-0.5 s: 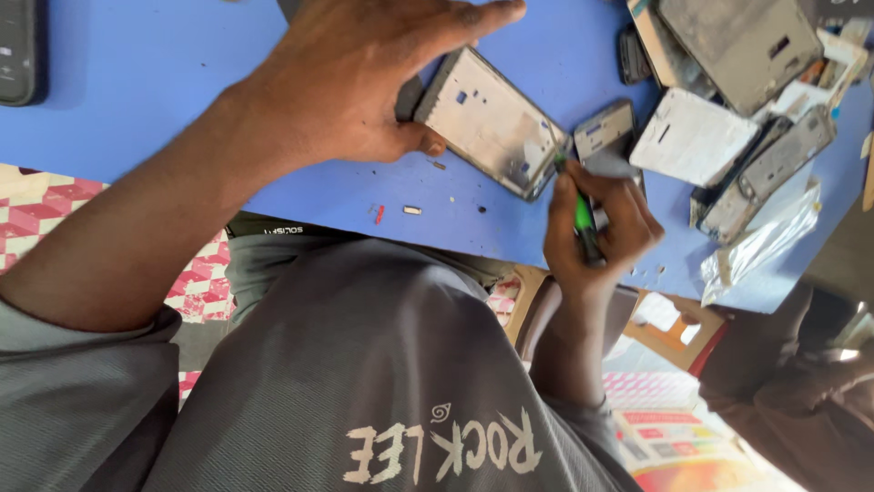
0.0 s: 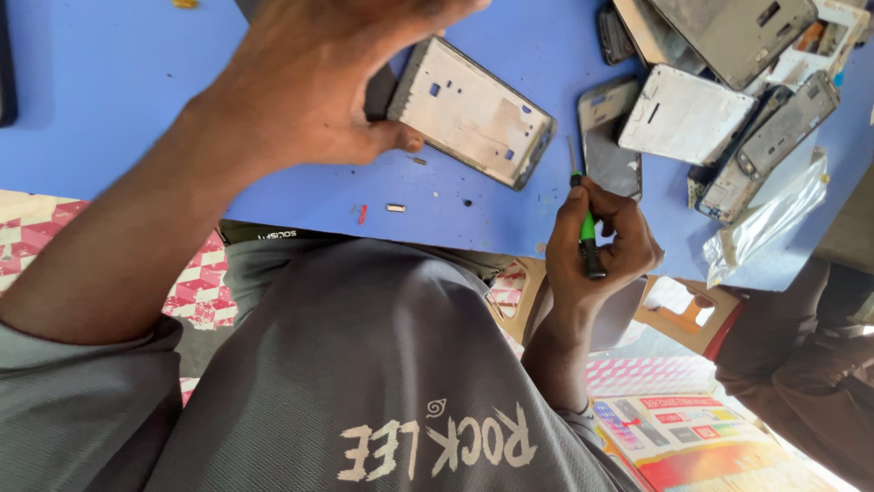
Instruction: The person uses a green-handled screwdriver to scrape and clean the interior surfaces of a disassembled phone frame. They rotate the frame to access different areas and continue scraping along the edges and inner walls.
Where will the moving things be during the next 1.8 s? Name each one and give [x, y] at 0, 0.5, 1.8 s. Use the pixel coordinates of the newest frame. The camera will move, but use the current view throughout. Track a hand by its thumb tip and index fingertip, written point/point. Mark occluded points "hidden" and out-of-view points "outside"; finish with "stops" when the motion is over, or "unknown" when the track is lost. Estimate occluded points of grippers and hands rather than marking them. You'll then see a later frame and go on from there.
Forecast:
green-handled screwdriver: [584, 219] [602, 223] [599, 223]
gray phone frame with metal plate: [474, 112] [538, 47] outside
left hand: [411, 146]/[464, 5] [439, 98]/[484, 94] unknown
right hand: [584, 188]/[587, 190] [602, 201]/[609, 201] [598, 217]/[605, 203]

